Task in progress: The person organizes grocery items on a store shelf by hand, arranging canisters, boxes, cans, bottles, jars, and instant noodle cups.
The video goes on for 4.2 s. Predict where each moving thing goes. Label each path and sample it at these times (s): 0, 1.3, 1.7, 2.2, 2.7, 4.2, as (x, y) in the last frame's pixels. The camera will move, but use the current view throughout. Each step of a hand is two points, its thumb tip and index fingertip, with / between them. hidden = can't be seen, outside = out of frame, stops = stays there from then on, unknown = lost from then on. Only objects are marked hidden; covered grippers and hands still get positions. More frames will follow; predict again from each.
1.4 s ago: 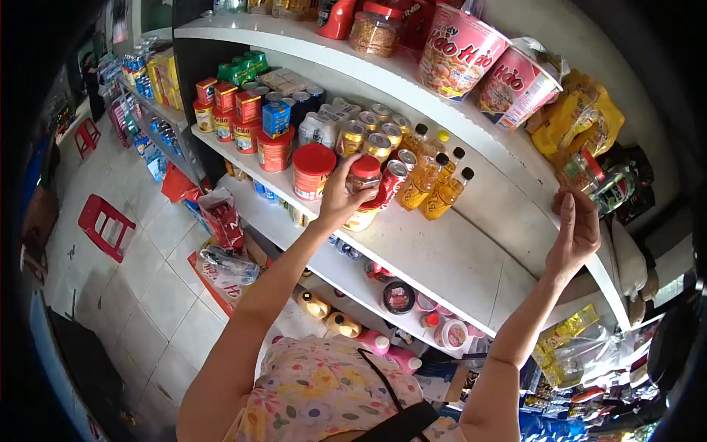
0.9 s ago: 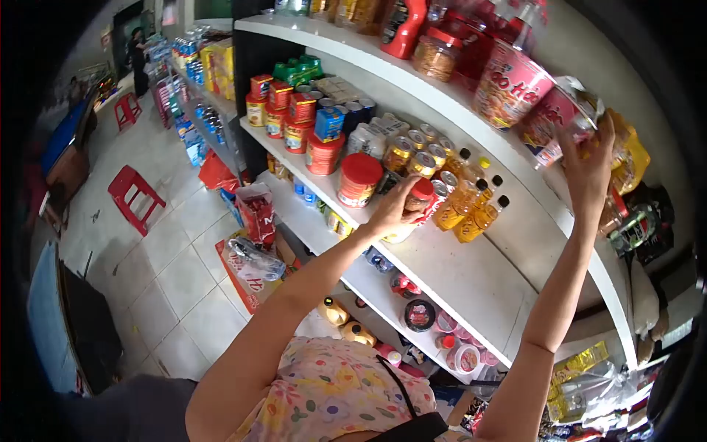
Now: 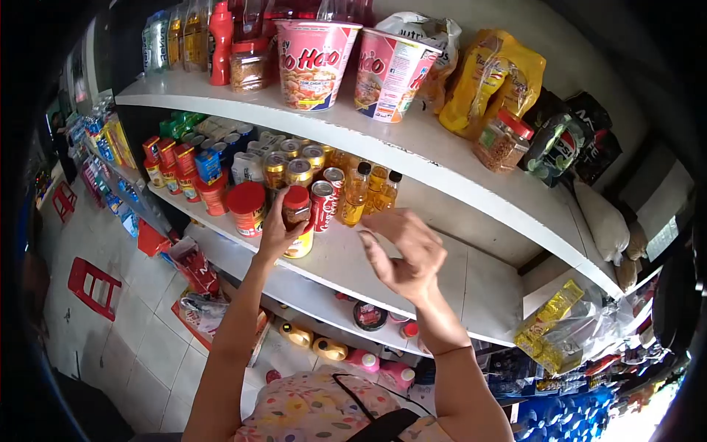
small red-lidded spice jar: (295, 207) (262, 221) (229, 246) (222, 178) (242, 187) (236, 185)
small red-lidded spice jar: (503, 141) (289, 238) (272, 210) (293, 202) (298, 208) (473, 271)
yellow canister with red lid: (298, 243) (298, 243) (298, 243) (298, 243) (294, 231) (451, 285)
left hand: (308, 222)/(289, 187) (271, 256)/(252, 207) (251, 262)/(223, 225) (234, 185)/(219, 164) (257, 210)/(220, 179) (315, 254)/(294, 235)
right hand: (367, 232)/(374, 221) (285, 263)/(310, 199) (272, 258)/(273, 215) (288, 216)/(326, 183) (277, 245)/(319, 212) (434, 288)/(477, 284)

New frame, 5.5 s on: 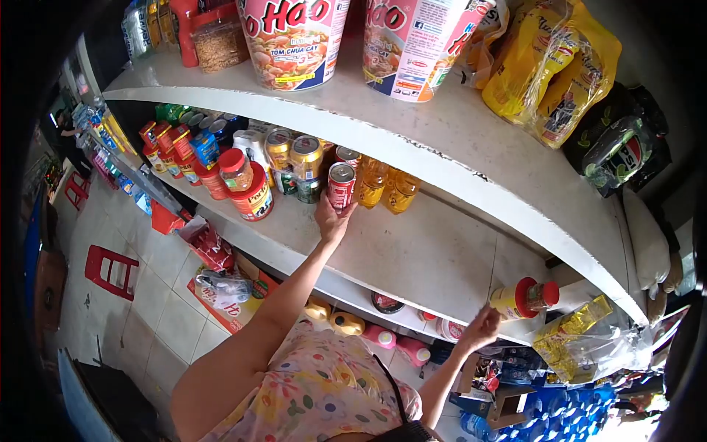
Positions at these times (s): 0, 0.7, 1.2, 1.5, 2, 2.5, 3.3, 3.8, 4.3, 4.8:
red Coca-Cola can: (340, 187) (339, 223) stops
red Coca-Cola can: (348, 158) (348, 158) (348, 158) (348, 158) (348, 158) (348, 158) (348, 158) (384, 192) (466, 205) (458, 201)
yellow drink bottle with black cap: (402, 191) (409, 184) (423, 174) (418, 176) stops
yellow drink bottle with black cap: (371, 183) (371, 183) (371, 183) (371, 183) (383, 178) (449, 193) (438, 189) stops
left hand: (354, 204)/(326, 186) (355, 243)/(335, 218) (356, 244)/(333, 217) (356, 244)/(335, 214) (356, 243)/(335, 214) (357, 244)/(337, 216) (356, 242)/(336, 216) (357, 243)/(339, 218) stops
right hand: (486, 303)/(480, 310) (392, 200)/(413, 181) (409, 182)/(429, 169) (408, 191)/(427, 181) (364, 200)/(388, 186) (435, 197)/(449, 189) (359, 179)/(375, 160) (372, 202)/(396, 182) (455, 204)/(474, 200) (442, 228)/(458, 215)

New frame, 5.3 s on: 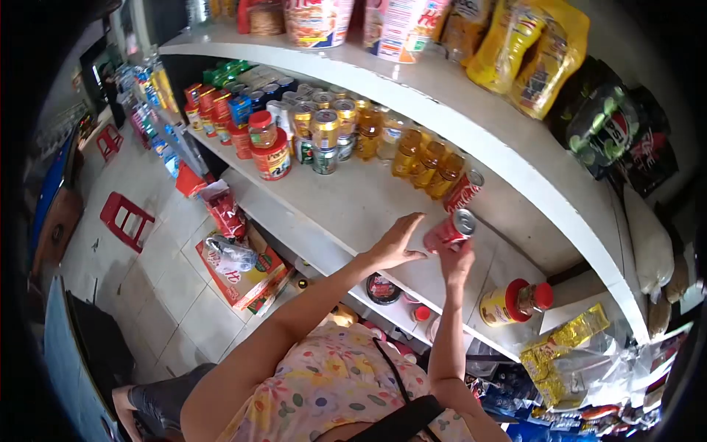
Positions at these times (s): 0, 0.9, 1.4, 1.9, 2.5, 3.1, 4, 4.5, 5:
small red-lidded spice jar: (262, 129) (260, 129) (329, 167) (359, 165) stops
small red-lidded spice jar: (534, 297) (534, 297) (534, 297) (536, 296) (493, 230) (380, 176) stops
red Coca-Cola can: (450, 231) (488, 211) stops
wide red pork canister: (272, 157) (272, 157) (272, 157) (272, 157) (272, 157) (272, 157) (278, 167) (412, 219) (407, 202)
small blue box: (241, 109) (241, 109) (241, 109) (241, 109) (241, 109) (241, 109) (241, 109) (233, 116) (325, 201)
left hand: (423, 252)/(423, 216) (270, 137)/(249, 122) (337, 176)/(327, 152) (363, 169)/(361, 159) (279, 188)/(265, 171) (252, 169)/(237, 152) (251, 113)/(240, 111) (242, 121)/(233, 116) (330, 216)/(322, 196)
right hand: (435, 237)/(454, 229) (476, 214)/(502, 215) (466, 244)/(476, 243) (529, 298)/(553, 309) (470, 224)/(500, 220) (361, 175)/(393, 164) (257, 176)/(299, 155) (386, 217)/(433, 219) (398, 204)/(445, 198)

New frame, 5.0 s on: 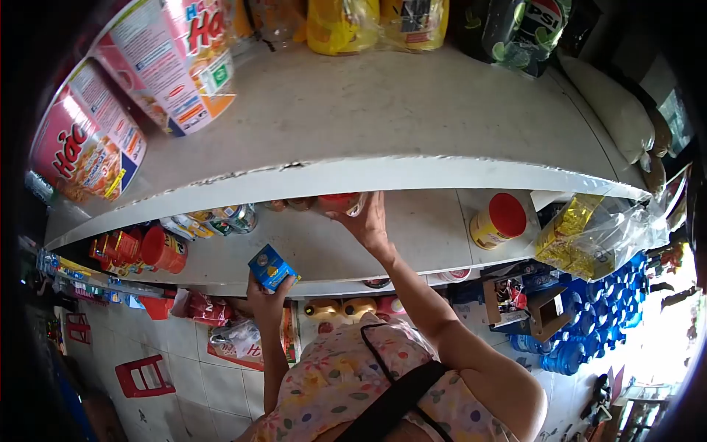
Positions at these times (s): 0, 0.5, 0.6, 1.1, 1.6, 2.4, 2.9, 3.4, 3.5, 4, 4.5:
yellow canister with red lid: (497, 222) (499, 220) (500, 221) (418, 192) (393, 188) stops
small blue box: (271, 269) (369, 249) (379, 253) (351, 274) (355, 270) (455, 210) (442, 212) (418, 178) (415, 173) (405, 165) (405, 165)
small red-orange box: (123, 243) (123, 243) (123, 243) (123, 243) (123, 243) (123, 243) (121, 241) (119, 242) (133, 247) (324, 182) (333, 168)
left hand: (286, 277)/(265, 263) (385, 266)/(367, 249) (395, 268)/(378, 252) (368, 285)/(347, 271) (374, 284)/(343, 263) (206, 270)/(186, 265) (107, 235)/(108, 230) (117, 243)/(104, 249) (132, 249)/(114, 250) (335, 194)/(300, 166) (339, 180)/(293, 159)
right hand: (335, 214)/(374, 175) (482, 231)/(532, 220) (481, 231)/(519, 218) (405, 209)/(435, 175) (410, 229)/(427, 185) (451, 215)/(463, 198) (436, 220)/(453, 205) (414, 182)/(432, 162) (404, 172)/(422, 155) (406, 201)/(442, 168) (373, 245)/(371, 233)

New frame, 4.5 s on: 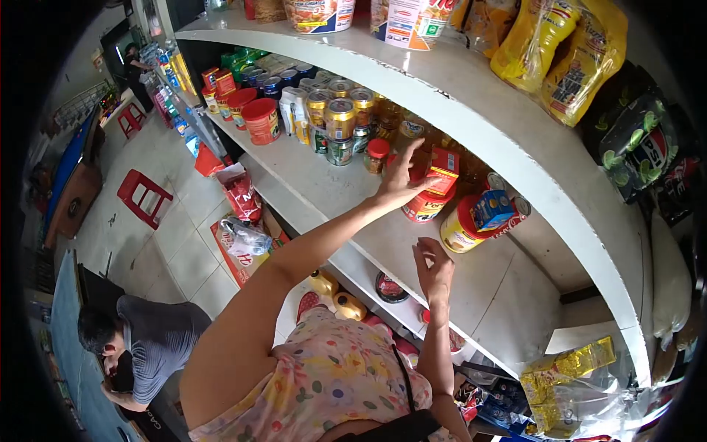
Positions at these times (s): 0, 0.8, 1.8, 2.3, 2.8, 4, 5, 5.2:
red canister with red lid: (262, 122) (262, 122) (254, 165) (462, 289) (513, 271) (514, 254) stops
red canister with red lid: (242, 108) (242, 108) (248, 107) (249, 120) (293, 164) (534, 301) (531, 274) (531, 274)
left hand: (437, 180)/(418, 138) (245, 98)/(231, 90) (257, 106)/(245, 90) (257, 115)/(244, 94) (299, 168)/(286, 132) (478, 295)/(504, 270) (227, 88)/(213, 82) (223, 85)/(216, 75)
right hand: (418, 249)/(424, 239) (300, 189)/(311, 168) (247, 174)/(262, 141) (449, 285)/(490, 275) (524, 255)/(539, 250) (515, 299)/(556, 308) (531, 295)/(554, 311) (527, 294)/(548, 306)

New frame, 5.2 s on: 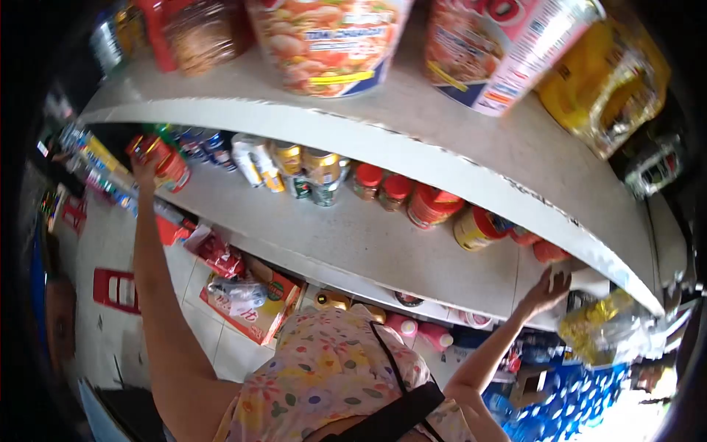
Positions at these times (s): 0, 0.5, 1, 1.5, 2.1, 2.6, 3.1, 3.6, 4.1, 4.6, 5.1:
small red-orange box: (149, 150) (166, 160) (418, 274) hidden hidden hidden hidden hidden hidden hidden hidden
red canister with red lid: (170, 171) (170, 171) (170, 171) (170, 171) (172, 167) (179, 192) (381, 274) (518, 273) (518, 251) (499, 248) (499, 248)
small red-orange box: (136, 147) (136, 147) (136, 147) (136, 147) (136, 147) (136, 147) (136, 147) (136, 147) (136, 147) (140, 147) (215, 196)
left hand: (153, 153)/(140, 143) (168, 164)/(156, 152) (398, 296)/(407, 244) (249, 195)/(243, 183) (181, 154)/(152, 158) (175, 184)/(164, 171) (385, 305)/(378, 246) (463, 298)/(470, 265) (176, 177)/(157, 174) (149, 145)/(127, 146) (217, 210)/(205, 173)
right hand: (550, 270)/(569, 274) (519, 276)/(528, 271) (402, 297)/(430, 253) (548, 219)/(564, 211) (552, 248)/(566, 248) (518, 292)/(525, 288) (379, 316)/(430, 256) (503, 278)/(543, 272) (502, 251)/(544, 254) (497, 278)/(525, 294) (294, 235)/(312, 198)

